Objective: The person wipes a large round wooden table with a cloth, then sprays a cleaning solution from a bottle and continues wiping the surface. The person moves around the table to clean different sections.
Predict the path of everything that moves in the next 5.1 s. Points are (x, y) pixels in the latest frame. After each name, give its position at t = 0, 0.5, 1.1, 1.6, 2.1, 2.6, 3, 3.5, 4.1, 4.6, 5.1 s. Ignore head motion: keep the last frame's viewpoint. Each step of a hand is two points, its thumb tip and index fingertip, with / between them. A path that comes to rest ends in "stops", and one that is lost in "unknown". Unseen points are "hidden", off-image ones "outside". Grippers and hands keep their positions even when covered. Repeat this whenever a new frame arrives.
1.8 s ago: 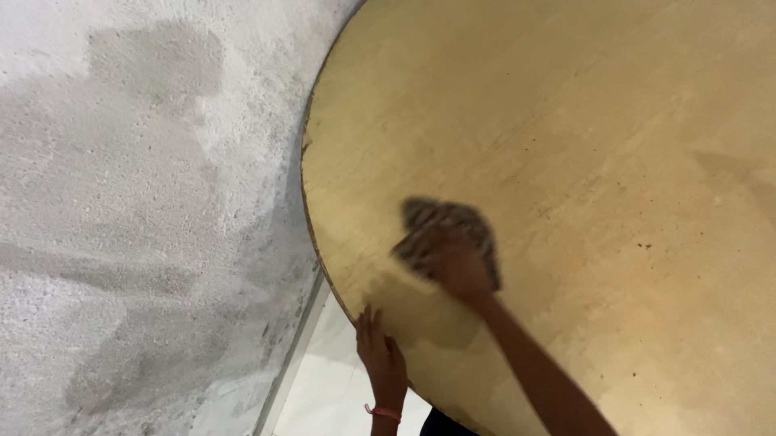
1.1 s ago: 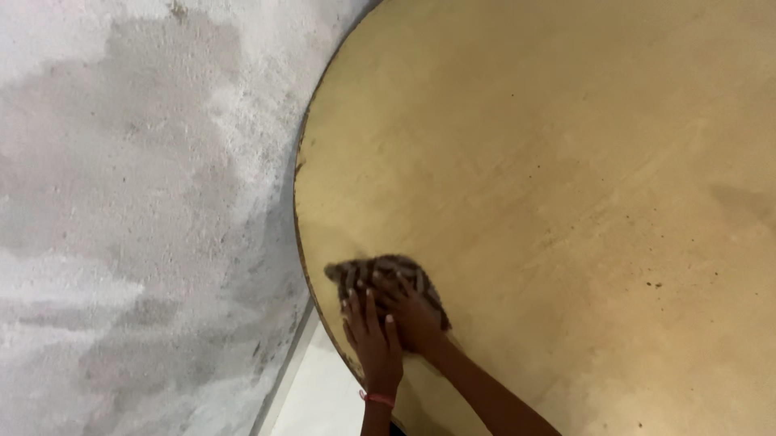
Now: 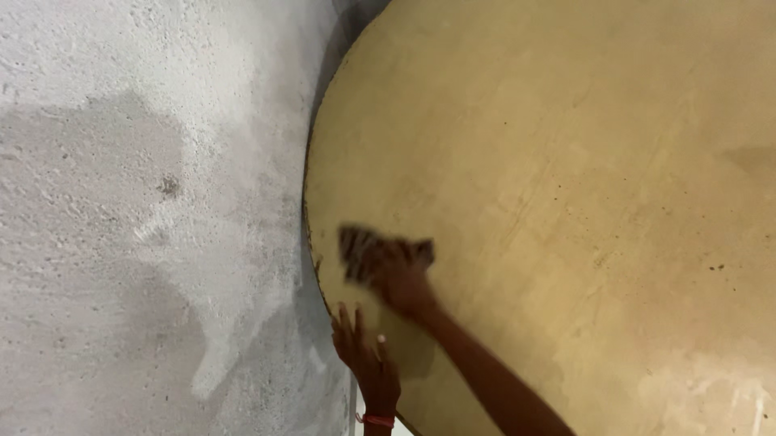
dark patterned cloth: (378, 254) (518, 192) (483, 241) (437, 295) (532, 235) (398, 291) (475, 238) (353, 283) (553, 165) (372, 185) (556, 156)
left hand: (380, 332)/(358, 306) (391, 323)/(368, 295) (407, 334)/(388, 298) (418, 329)/(399, 296) (410, 329)/(394, 298) (367, 331)/(354, 297) (369, 327)/(355, 295) (358, 310)/(348, 278) (393, 245)/(380, 220) (394, 244)/(372, 219) (402, 236)/(381, 208)
right hand: (380, 285)/(372, 256) (503, 200)/(507, 190) (475, 267)/(477, 256) (447, 312)/(440, 288) (551, 242)/(549, 223) (404, 298)/(405, 277) (459, 242)/(455, 233) (343, 298)/(332, 275) (539, 161)/(542, 148) (356, 200)/(351, 182) (540, 168)/(552, 152)

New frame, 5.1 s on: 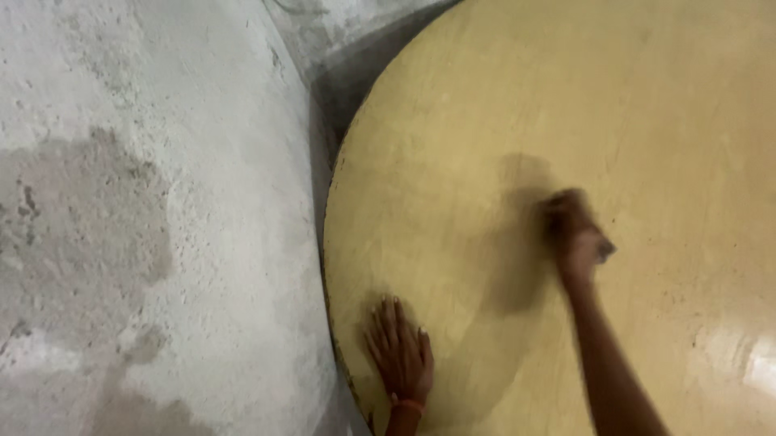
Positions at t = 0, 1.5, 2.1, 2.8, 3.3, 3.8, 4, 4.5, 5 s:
dark patterned cloth: (570, 222) (427, 166) (558, 234) (615, 264) (386, 246) (626, 221) (631, 229) (538, 259) (473, 213)
left hand: (421, 329)/(394, 299) (415, 339)/(372, 313) (416, 336)/(374, 309) (424, 339)/(383, 309) (411, 288)/(372, 257) (449, 247)/(432, 208) (446, 245)/(430, 208) (448, 240)/(431, 205) (451, 246)/(421, 208)
right hand: (555, 236)/(564, 217) (394, 179)/(396, 154) (554, 239)/(554, 253) (587, 262)/(593, 243) (369, 283)/(360, 252) (600, 224)/(617, 204) (613, 236)/(625, 214) (534, 266)/(522, 236) (469, 242)/(472, 214)

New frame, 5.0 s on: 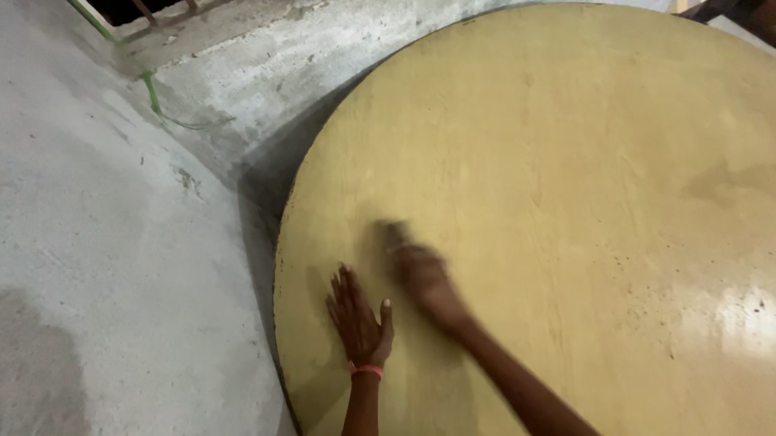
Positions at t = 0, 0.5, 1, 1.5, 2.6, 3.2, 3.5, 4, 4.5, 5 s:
dark patterned cloth: (406, 252) (475, 171) (548, 266) (492, 294) (601, 336) outside (675, 423) outside outside outside
left hand: (389, 296)/(349, 267) (390, 298)/(356, 268) (368, 312)/(344, 287) (385, 374)/(363, 340) outside outside outside outside outside outside
right hand: (410, 283)/(406, 253) (456, 187)/(462, 169) (533, 293)/(534, 265) (483, 310)/(479, 290) (586, 346)/(571, 319) outside outside/(640, 400) outside outside outside

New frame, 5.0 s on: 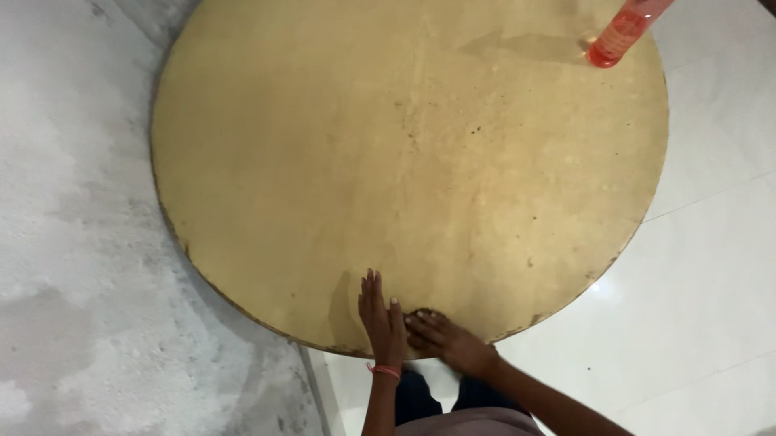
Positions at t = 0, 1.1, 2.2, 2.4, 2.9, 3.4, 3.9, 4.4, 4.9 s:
dark patterned cloth: (424, 329) (540, 229) (509, 171) (557, 166) (673, 158) (602, 139) (612, 110) (594, 105) (511, 126)
left hand: (395, 298)/(377, 274) (494, 317)/(474, 291) (472, 259)/(455, 236) (487, 239)/(470, 214) (549, 214)/(526, 193) (568, 207)/(548, 190) (559, 214)/(535, 200) (559, 212)/(531, 199) (551, 200)/(522, 192)
right hand: (435, 346)/(411, 332) (566, 253)/(548, 238) (507, 189)/(504, 155) (578, 150)/(565, 142) (640, 150)/(646, 127) (623, 124)/(614, 103) (597, 117)/(603, 85) (614, 82)/(598, 81) (536, 130)/(518, 114)

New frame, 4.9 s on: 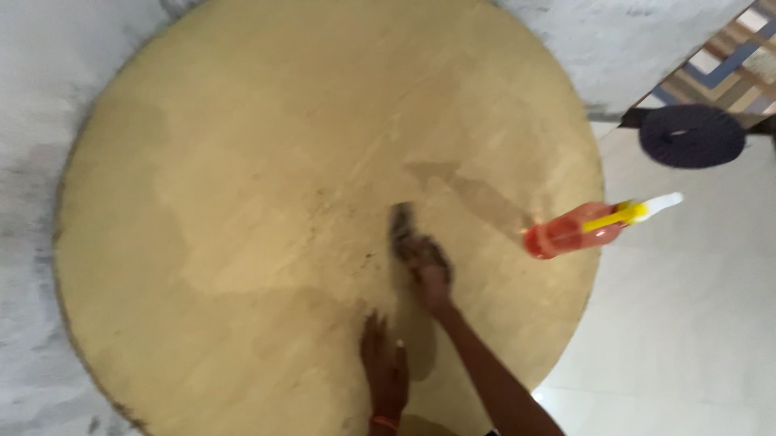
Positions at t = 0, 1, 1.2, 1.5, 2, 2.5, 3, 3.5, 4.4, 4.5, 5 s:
dark patterned cloth: (415, 245) (469, 141) (603, 111) (536, 120) (449, 133) (488, 63) (376, 149) (477, 40) (371, 127) (378, 119) (303, 236)
left hand: (402, 338)/(386, 315) (426, 262)/(406, 245) (422, 252)/(401, 238) (425, 220)/(404, 206) (403, 181)/(382, 168) (389, 174)/(371, 161) (384, 173)/(366, 160) (378, 170)/(360, 159) (327, 202)/(307, 190) (318, 213)/(298, 202) (276, 264)/(255, 255)
right hand: (434, 259)/(425, 237) (488, 140)/(480, 137) (557, 129)/(593, 114) (504, 139)/(519, 112) (470, 117)/(458, 107) (465, 83)/(478, 60) (401, 145)/(385, 139) (455, 56)/(476, 32) (379, 122)/(365, 103) (375, 121)/(366, 96) (318, 243)/(285, 236)

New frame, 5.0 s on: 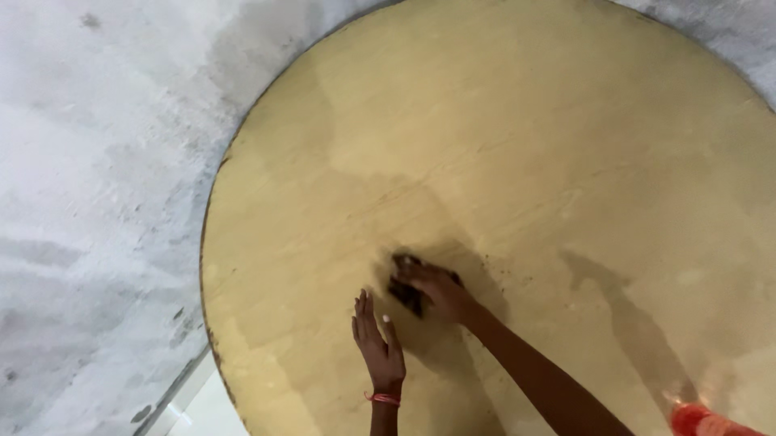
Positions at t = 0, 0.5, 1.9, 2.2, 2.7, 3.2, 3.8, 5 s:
dark patterned cloth: (415, 281) (517, 278) (487, 289) (609, 285) (435, 261) (486, 309) (484, 329) (440, 356)
left hand: (386, 316)/(370, 292) (388, 344)/(373, 317) (415, 342)/(402, 314) (399, 342)/(386, 315) (362, 358)/(350, 332) (378, 384)/(366, 354) (407, 424)/(389, 392) (380, 431)/(357, 400)
right hand: (424, 294)/(399, 273) (546, 268)/(532, 253) (504, 295)/(499, 293) (611, 275)/(615, 255) (455, 289)/(432, 262) (503, 311)/(493, 301) (481, 334)/(474, 315) (449, 363)/(451, 339)

